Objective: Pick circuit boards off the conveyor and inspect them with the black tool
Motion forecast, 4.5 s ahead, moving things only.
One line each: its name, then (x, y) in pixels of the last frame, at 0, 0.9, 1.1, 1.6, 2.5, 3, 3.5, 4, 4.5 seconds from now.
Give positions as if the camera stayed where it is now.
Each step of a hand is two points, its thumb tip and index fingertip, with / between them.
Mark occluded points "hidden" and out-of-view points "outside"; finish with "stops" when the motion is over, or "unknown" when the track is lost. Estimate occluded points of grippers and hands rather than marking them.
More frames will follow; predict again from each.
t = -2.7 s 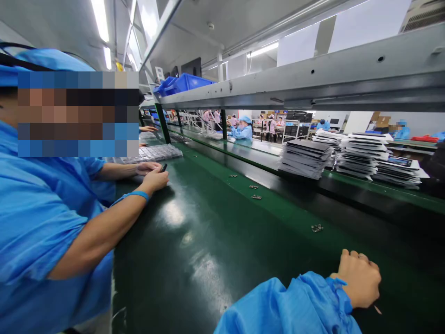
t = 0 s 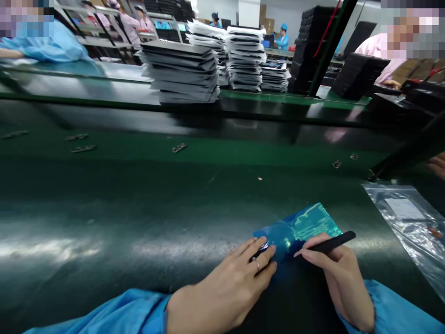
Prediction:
black tweezers: (328, 244) (324, 254) (325, 256) (328, 257) (322, 226) (313, 226) (316, 228) (309, 254) (311, 255)
left hand: (263, 284)/(278, 265) (259, 295)/(277, 273) (259, 296)/(274, 275) (262, 293)/(278, 273) (264, 288)/(279, 268) (262, 286)/(273, 260) (260, 287)/(277, 269) (263, 288)/(279, 270) (263, 284)/(278, 270)
right hand: (302, 249)/(303, 251) (298, 261)/(299, 261) (296, 263)/(298, 261) (296, 259)/(295, 254) (295, 235)/(295, 232) (291, 232)/(292, 231) (292, 235)/(293, 234) (284, 265)/(286, 264) (287, 266)/(287, 264)

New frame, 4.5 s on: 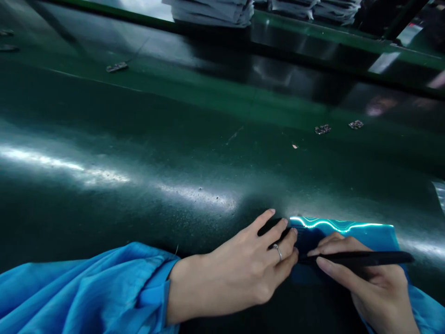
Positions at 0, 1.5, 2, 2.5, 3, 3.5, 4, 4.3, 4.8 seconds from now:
black tweezers: (358, 259) (365, 235) (355, 233) (362, 234) (370, 235) (379, 236) (352, 262) stops
small circuit board with wire: (356, 124) (356, 124) (356, 124) (326, 109) (367, 60) (319, 312) (304, 287) (299, 279) (297, 274)
left hand: (286, 268)/(302, 255) (278, 240)/(292, 229) (303, 145)/(301, 140) (315, 121)/(310, 114) (317, 96)/(325, 92) (287, 261)/(306, 261) (275, 305)/(292, 283) (274, 311)/(292, 284) (275, 311)/(292, 286)
right hand: (317, 258)/(318, 255) (333, 234)/(331, 244) (330, 235)/(327, 244) unknown

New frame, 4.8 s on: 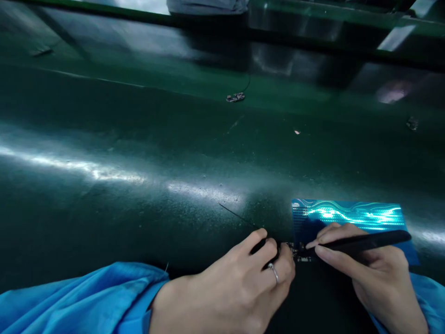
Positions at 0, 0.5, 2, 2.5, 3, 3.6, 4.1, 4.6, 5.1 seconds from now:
black tweezers: (360, 242) (360, 243) (361, 228) (363, 229) (365, 229) (362, 212) (363, 215) (358, 216) (360, 211)
small circuit board with wire: (300, 251) (303, 252) hidden hidden (223, 42) stops
left hand: (280, 288)/(297, 266) (280, 286)/(298, 264) (271, 167)/(265, 179) (277, 103)/(274, 96) (260, 142)/(268, 140) (279, 237)/(298, 227) stops
right hand: (318, 249)/(318, 248) (317, 249)/(318, 249) (331, 230)/(327, 236) unknown

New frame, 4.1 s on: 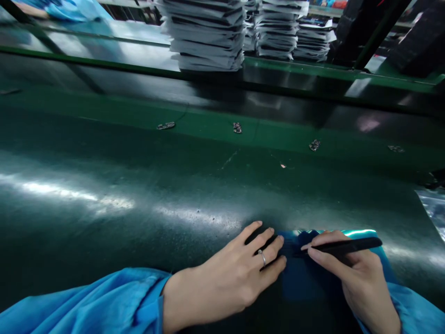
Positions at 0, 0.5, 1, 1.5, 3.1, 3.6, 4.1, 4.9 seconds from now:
black tweezers: (343, 246) (340, 247) (340, 242) (341, 240) hidden hidden hidden (407, 254)
small circuit board with wire: (395, 148) (395, 148) (395, 148) (395, 148) (395, 148) (331, 146) (318, 148) (282, 285)
left hand: (268, 274)/(288, 260) (267, 273)/(287, 260) (269, 274)/(287, 260) (268, 274)/(287, 260) (337, 154)/(332, 147) (337, 150)/(332, 143) (326, 144)/(328, 145) (278, 289)/(300, 292)

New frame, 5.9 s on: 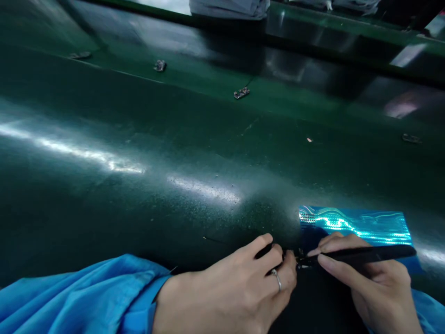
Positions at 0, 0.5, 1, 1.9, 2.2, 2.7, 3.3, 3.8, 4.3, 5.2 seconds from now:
black tweezers: (362, 254) (363, 256) (364, 254) (364, 255) (364, 254) (365, 252) (418, 238) (401, 237) (390, 237) (403, 243)
small circuit board with wire: (301, 261) (300, 259) (300, 258) (301, 257) (302, 258) (308, 267) hidden hidden hidden (283, 73)
left hand: (284, 299)/(298, 276) (284, 295)/(300, 276) (285, 295)/(298, 278) (284, 291)/(300, 276) (283, 290)/(298, 274) (279, 289)/(297, 275) (303, 265)/(315, 245) (287, 127)/(283, 130) (285, 107)/(285, 98) (299, 249)/(314, 237)
right hand: (319, 256)/(321, 256) (318, 256)/(319, 254) (320, 258)/(320, 255) (319, 257)/(319, 256) (319, 256)/(318, 254) (329, 256)/(327, 257) (381, 231)/(373, 236) (369, 232)/(362, 238) (361, 235)/(354, 238) (365, 236)/(354, 235)

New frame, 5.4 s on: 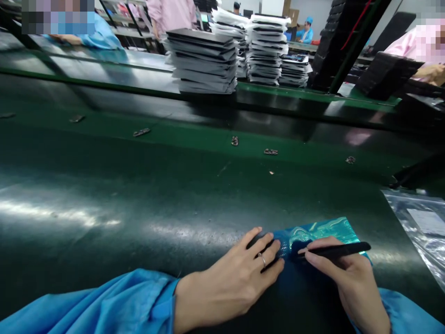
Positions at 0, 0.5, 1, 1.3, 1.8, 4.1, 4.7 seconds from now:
black tweezers: (336, 250) (333, 265) (329, 250) (329, 250) (330, 242) hidden (352, 234)
small circuit board with wire: (350, 160) (350, 160) (350, 160) (350, 160) (350, 160) (301, 151) (331, 182)
left hand: (269, 278)/(285, 261) (271, 283)/(285, 265) (271, 282)/(286, 265) (272, 283)/(286, 266) (272, 283)/(286, 264) (288, 160)/(285, 154) (290, 188)/(294, 189)
right hand: (307, 250)/(305, 250) (296, 262)/(295, 260) (296, 252)/(298, 252) (297, 254)/(298, 252) (302, 248)/(304, 246) unknown

